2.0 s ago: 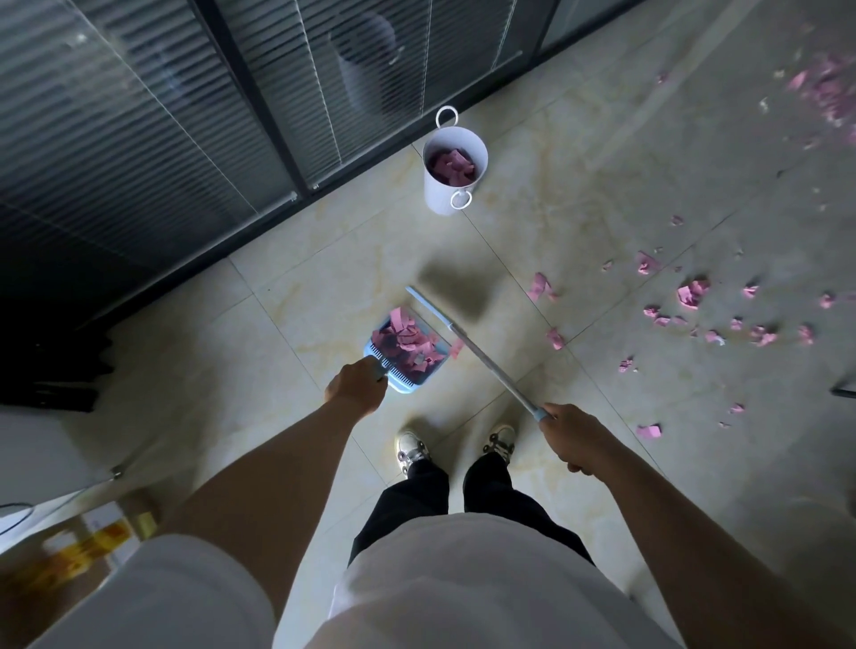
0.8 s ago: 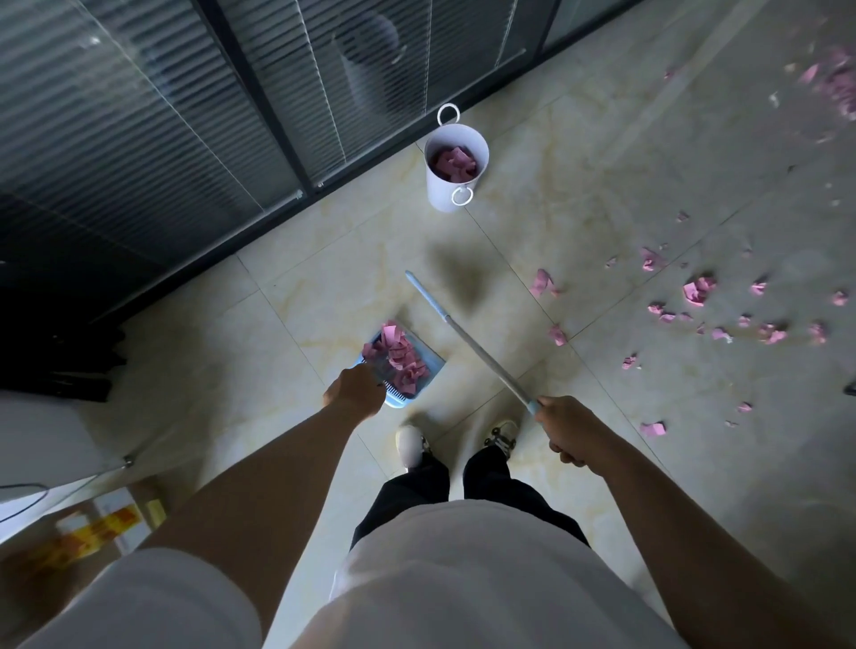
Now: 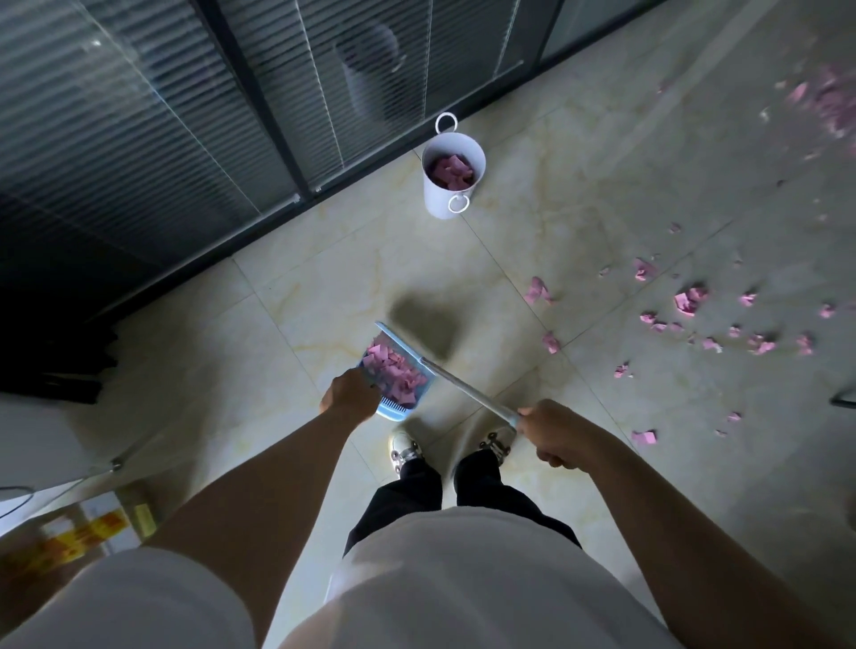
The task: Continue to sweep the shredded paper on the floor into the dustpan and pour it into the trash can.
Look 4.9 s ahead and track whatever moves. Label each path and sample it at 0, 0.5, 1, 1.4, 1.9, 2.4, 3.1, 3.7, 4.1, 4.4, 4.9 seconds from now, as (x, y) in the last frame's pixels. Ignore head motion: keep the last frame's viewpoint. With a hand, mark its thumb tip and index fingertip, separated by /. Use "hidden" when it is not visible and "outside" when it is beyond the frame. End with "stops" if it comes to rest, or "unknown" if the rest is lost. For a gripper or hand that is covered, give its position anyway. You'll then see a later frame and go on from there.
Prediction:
blue long-handled dustpan: (396, 379) (446, 363) (531, 287) (576, 207) (553, 93) (520, 59) (515, 45) (538, 31) (535, 34) outside (672, 40)
blue broom with metal handle: (443, 373) (531, 323) (614, 284) (621, 284) (625, 268) (621, 256) (626, 240) (625, 241) (622, 244) (619, 246) (657, 271)
bunch of pink shredded paper: (393, 373) (421, 357) (435, 304) (425, 241) (412, 153) (413, 131) (419, 135) (450, 143) (461, 167) stops
left hand: (373, 384)/(367, 380) (431, 341)/(431, 351) (482, 231)/(502, 266) (538, 165)/(553, 205) (611, 126)/(566, 140) (600, 172)/(550, 179) (580, 205)/(550, 196) (570, 233)/(553, 213) (560, 245)/(548, 222) (572, 237)/(569, 227) (709, 183)/(666, 180)
right hand: (527, 418)/(521, 432) (589, 387)/(586, 394) (652, 328)/(662, 333) (673, 318)/(674, 332) (675, 301)/(679, 314) (672, 292)/(680, 303) (683, 287)/(693, 292) (681, 289)/(685, 297) (678, 293)/(674, 303) (670, 291)/(670, 293) (714, 332)/(726, 339)

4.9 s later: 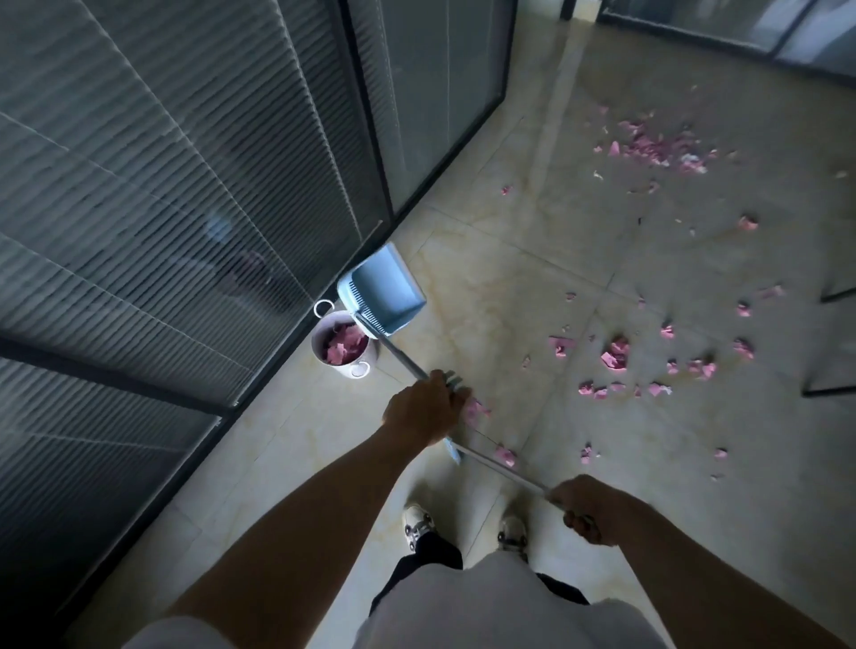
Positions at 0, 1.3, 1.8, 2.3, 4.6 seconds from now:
blue long-handled dustpan: (381, 290) (598, 384) (592, 315) (588, 262) (656, 223)
blue broom with metal handle: (479, 456) (768, 467) (744, 430) (723, 395) (851, 327)
bunch of pink shredded paper: (618, 372) (618, 372) (618, 372) (618, 372) (624, 324)
left hand: (466, 384)/(442, 382) (609, 347)/(596, 365) unknown
right hand: (553, 500)/(560, 513) (770, 576)/(751, 572) unknown

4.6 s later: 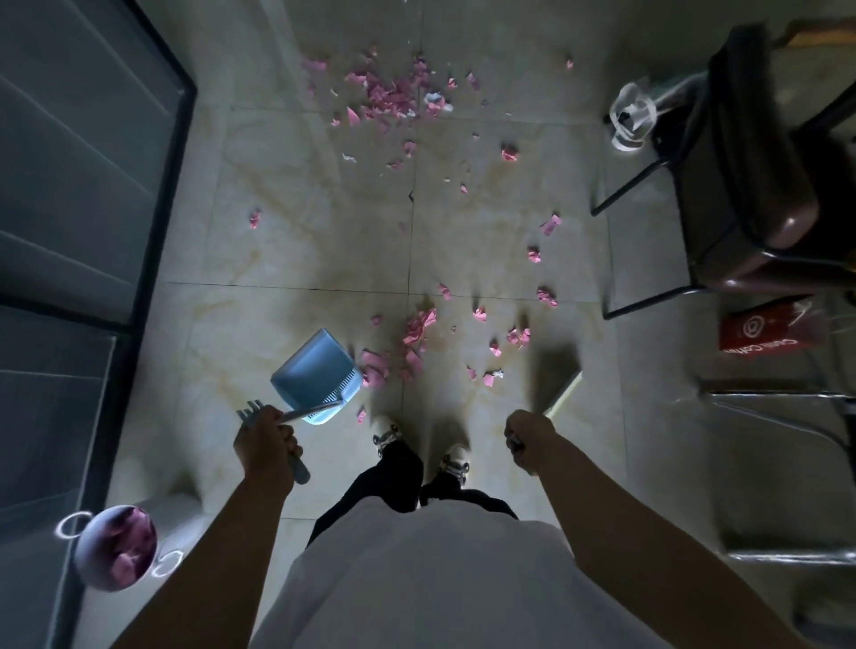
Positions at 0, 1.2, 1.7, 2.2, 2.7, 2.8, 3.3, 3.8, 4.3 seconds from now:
blue long-handled dustpan: (317, 377) (242, 302) (339, 242) (342, 258) (288, 325) (281, 331) (295, 274) (345, 188) (366, 176)
blue broom with metal handle: (554, 408) (444, 259) (583, 231) (527, 212) (425, 250) (410, 252) (475, 187) (583, 138) (536, 82)
bunch of pink shredded paper: (423, 341) (384, 338) (391, 329) (395, 331) (390, 337) (385, 338) (388, 331) stops
left hand: (280, 415)/(282, 419) (249, 316)/(257, 319) (321, 273)/(323, 275) (344, 296)/(344, 299) (312, 343)/(308, 346) (306, 340)/(304, 340) (310, 282)/(312, 289) (359, 213)/(358, 216) (378, 214)/(381, 211)
right hand: (515, 436)/(517, 428) (461, 329)/(458, 331) (584, 269)/(583, 264) (515, 252)/(512, 242) (451, 279)/(450, 269) (457, 275)/(457, 274) (521, 240)/(525, 245) (592, 173)/(588, 170) (516, 124)/(517, 111)

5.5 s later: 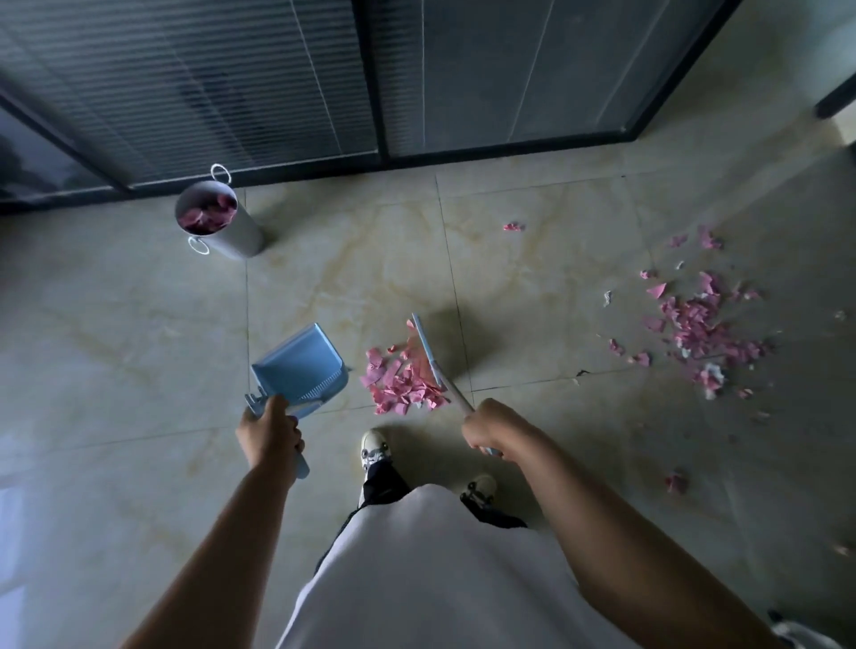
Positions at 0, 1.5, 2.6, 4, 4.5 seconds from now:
blue long-handled dustpan: (301, 371) (180, 432) (263, 409) (322, 421) (331, 418)
blue broom with metal handle: (443, 377) (330, 407) (416, 333) (405, 407) (436, 408)
bunch of pink shredded paper: (403, 377) (360, 378) (384, 386) (364, 399) (366, 405)
left hand: (282, 408)/(283, 409) (171, 465)/(170, 466) (212, 453)/(214, 464) (277, 455)/(276, 464) (287, 450)/(286, 456)
right hand: (478, 433)/(479, 439) (391, 456)/(388, 459) (459, 393)/(449, 392) (479, 478)/(472, 446) (504, 513)/(507, 485)

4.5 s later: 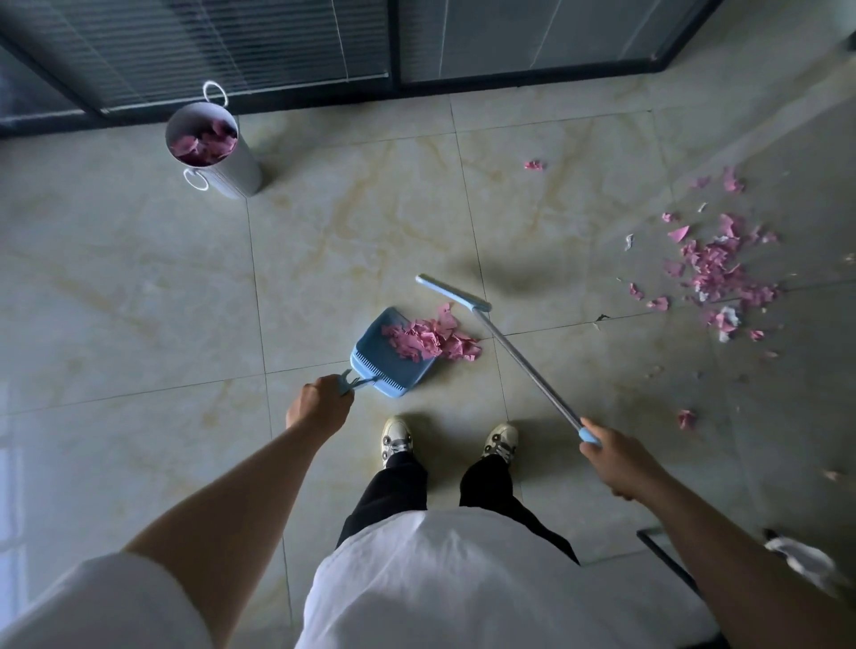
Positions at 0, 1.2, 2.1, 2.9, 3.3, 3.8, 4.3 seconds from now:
blue long-handled dustpan: (391, 353) (400, 354) (356, 381) (349, 384) (338, 384) (343, 379) (347, 343)
blue broom with metal handle: (504, 341) (464, 375) (478, 405) (409, 395) (420, 391) (383, 384) (459, 315)
bunch of pink shredded paper: (432, 339) (405, 350) (364, 374) (358, 375) (348, 376) (342, 374) (346, 339)
left hand: (348, 386)/(345, 393) (351, 365)/(347, 367) (288, 407)/(286, 404) (298, 405)/(299, 406) (297, 408)/(300, 410) (296, 415)/(300, 411) (285, 390)/(283, 388)
right hand: (587, 443)/(583, 417) (502, 492)/(509, 471) (496, 505)/(502, 484) (452, 508)/(450, 513) (451, 488)/(449, 484) (459, 467)/(448, 468) (495, 401)/(488, 397)

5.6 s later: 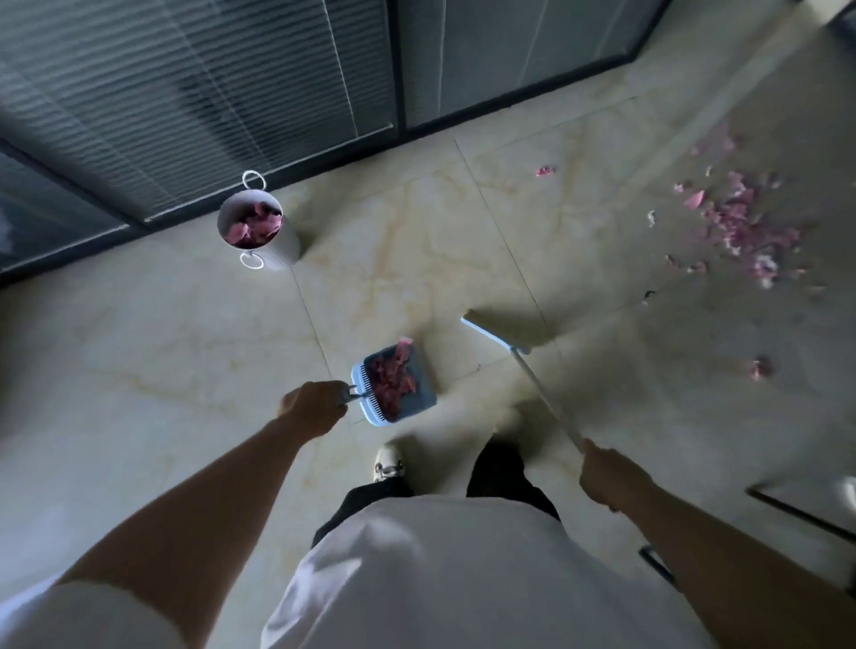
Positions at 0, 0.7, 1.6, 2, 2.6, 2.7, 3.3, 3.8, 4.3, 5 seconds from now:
blue long-handled dustpan: (391, 385) (397, 407) (378, 402) (312, 374) (245, 322) (214, 312) (78, 200) (96, 165) (94, 140) (120, 131)
blue broom with metal handle: (527, 371) (448, 466) (472, 417) (431, 338) (382, 268) (379, 267) (355, 254) (375, 239) stops
bunch of pink shredded paper: (392, 377) (400, 402) (376, 396) (309, 369) (236, 319) (206, 308) (67, 194) (109, 160) (128, 148) (162, 154)
left hand: (344, 398)/(350, 389) (356, 415)/(367, 412) (335, 399)/(334, 396) (298, 373)/(292, 384) (126, 328)/(156, 339) (97, 316)/(133, 327) (156, 212)/(162, 235) (224, 202)/(211, 225) (255, 228)/(237, 236) (258, 276)/(268, 272)
right hand: (593, 461)/(590, 431) (491, 588)/(485, 590) (486, 515)/(476, 516) (461, 422)/(456, 428) (432, 317)/(433, 321) (423, 311)/(423, 314) (393, 295)/(390, 294) (412, 289)/(411, 289) stops

